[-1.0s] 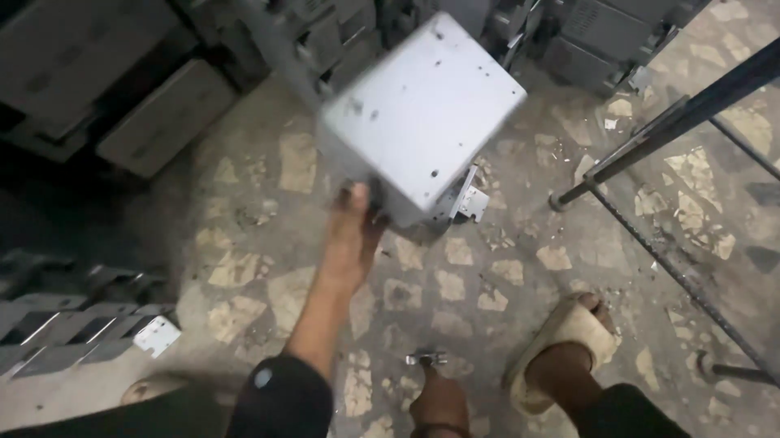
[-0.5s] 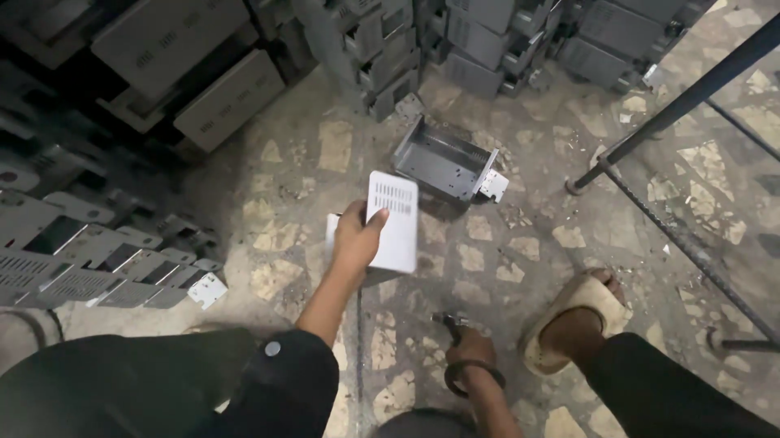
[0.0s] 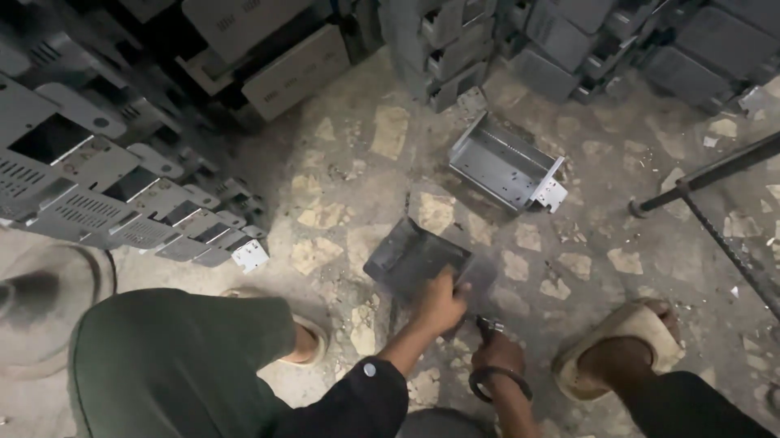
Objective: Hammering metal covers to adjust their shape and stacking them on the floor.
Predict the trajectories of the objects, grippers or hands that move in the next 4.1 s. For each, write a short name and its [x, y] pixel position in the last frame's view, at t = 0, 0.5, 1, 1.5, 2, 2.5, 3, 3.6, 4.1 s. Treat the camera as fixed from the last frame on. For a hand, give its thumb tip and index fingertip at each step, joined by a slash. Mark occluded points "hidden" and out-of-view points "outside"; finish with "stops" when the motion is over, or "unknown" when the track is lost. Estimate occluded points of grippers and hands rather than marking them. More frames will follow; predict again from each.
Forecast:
gray vented metal cover: [424, 265] [456, 266] stops
hammer with dark handle: [487, 336] [526, 296] [545, 238] [573, 225] [539, 230] [539, 231] [529, 234] [538, 202] [523, 219]
left hand: [468, 285]/[456, 278] [439, 239]/[428, 253] [454, 245]/[435, 260] stops
right hand: [483, 346]/[489, 339] [537, 305]/[528, 305] [538, 261]/[555, 247] [545, 237]/[558, 247] [533, 241]/[549, 246] [517, 257]/[532, 258] [514, 257]/[529, 254] [528, 221]/[543, 216] [524, 244]/[533, 228]

